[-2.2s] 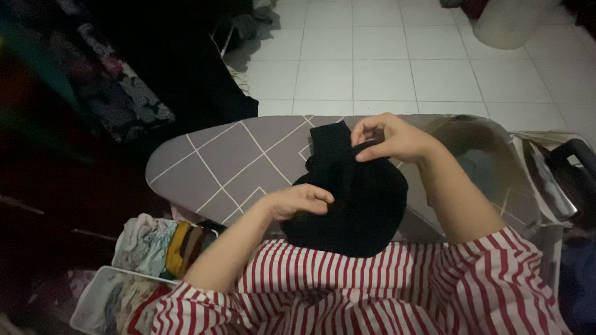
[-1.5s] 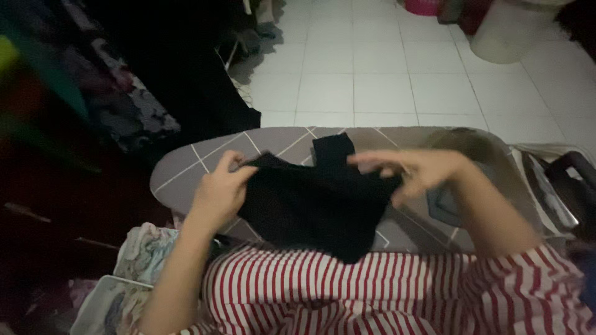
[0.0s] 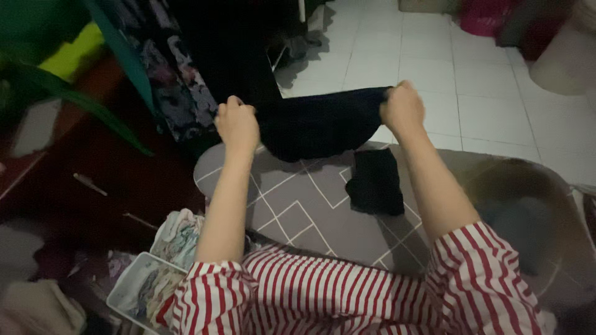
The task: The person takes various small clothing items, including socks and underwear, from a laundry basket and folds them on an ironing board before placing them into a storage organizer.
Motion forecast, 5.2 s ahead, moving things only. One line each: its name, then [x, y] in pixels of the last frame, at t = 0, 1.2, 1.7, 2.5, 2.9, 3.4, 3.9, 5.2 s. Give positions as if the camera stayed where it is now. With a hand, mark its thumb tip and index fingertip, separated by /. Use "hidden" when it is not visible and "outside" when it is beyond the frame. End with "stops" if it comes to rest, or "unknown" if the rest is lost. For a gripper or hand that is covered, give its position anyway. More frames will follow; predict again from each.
plain black underwear: [319, 123] [235, 190] [217, 167] [359, 128] [393, 179] [385, 200] [398, 197] [396, 169]
folded black garment with straps: [376, 182] [289, 161] [285, 162] [275, 164] stops
left hand: [249, 116]/[254, 110] [256, 213]/[266, 212] [135, 177]/[131, 143] [264, 68]/[264, 66] [317, 97]/[295, 102] [328, 136]/[325, 125] [334, 131]/[336, 125] [304, 202]/[316, 194]
right hand: [369, 107]/[370, 103] [301, 154]/[307, 155] [292, 150]/[278, 128] [462, 122]/[482, 112] [527, 97]/[522, 101] [465, 146]/[466, 144] [478, 141]/[479, 127] [493, 215]/[482, 195]

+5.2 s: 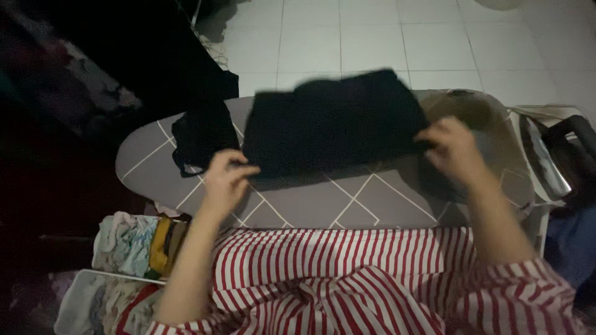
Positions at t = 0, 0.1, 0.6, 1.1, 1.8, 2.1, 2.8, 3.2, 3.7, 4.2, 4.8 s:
plain black underwear: [333, 126] [334, 155] [327, 156] [325, 140] [327, 166] [340, 152] [267, 121] [268, 127] stops
black briefs with gray waistband: hidden hidden hidden hidden hidden hidden hidden hidden outside outside [396, 189]
left hand: [245, 179]/[256, 168] [260, 200]/[263, 182] [271, 177]/[274, 176] [334, 162]/[329, 152] [300, 210]/[321, 187] [333, 156]/[313, 128] [256, 120]/[257, 102] [323, 121]/[326, 99] [492, 237]/[503, 216] [503, 292]/[543, 260] [343, 154]/[337, 142]
right hand: [432, 154]/[421, 136] [420, 176]/[413, 159] [382, 147]/[391, 125] [328, 180]/[332, 171] [350, 204]/[340, 191] [356, 147]/[356, 143] [278, 129]/[278, 119] [333, 164]/[332, 142] outside outside [423, 149]/[429, 131]

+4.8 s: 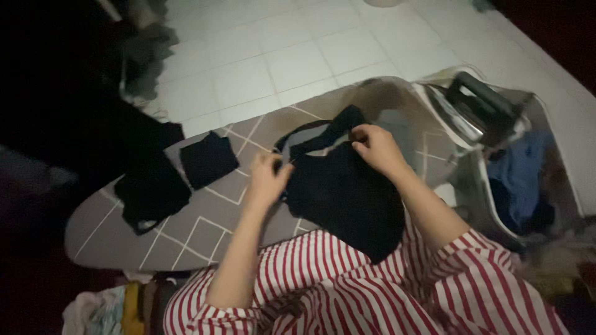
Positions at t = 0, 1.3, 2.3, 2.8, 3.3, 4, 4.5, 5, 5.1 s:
black briefs with gray waistband: [343, 186] [261, 217] [270, 150] [287, 159] [292, 177] [302, 120] [309, 165] [313, 147] [328, 140]
left hand: [286, 169]/[278, 159] [172, 214]/[176, 211] [151, 142]/[164, 139] [165, 138]/[166, 142] [283, 142]/[289, 119] [246, 161]/[241, 154] [273, 168]/[267, 155] [302, 133]/[309, 134] [317, 124]/[325, 125]
right hand: [354, 145]/[354, 128] [372, 172]/[367, 169] [376, 110]/[385, 103] [380, 86]/[386, 82] [300, 139]/[293, 116] [372, 109]/[374, 104] [352, 156]/[353, 145] [323, 142]/[333, 131] [349, 131]/[331, 134]

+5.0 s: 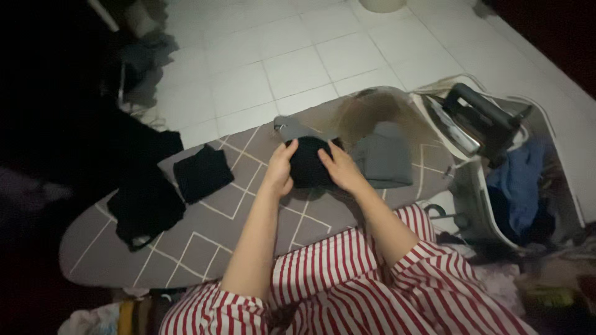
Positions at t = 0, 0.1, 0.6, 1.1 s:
black briefs with gray waistband: [309, 156] [324, 149] [377, 149] [376, 147]
left hand: [298, 142]/[305, 143] [312, 133]/[321, 134] [375, 145]/[347, 118] [387, 156]/[367, 125]
right hand: [319, 150]/[330, 138] [346, 139]/[328, 142] [375, 141]/[386, 139] [582, 291]/outside

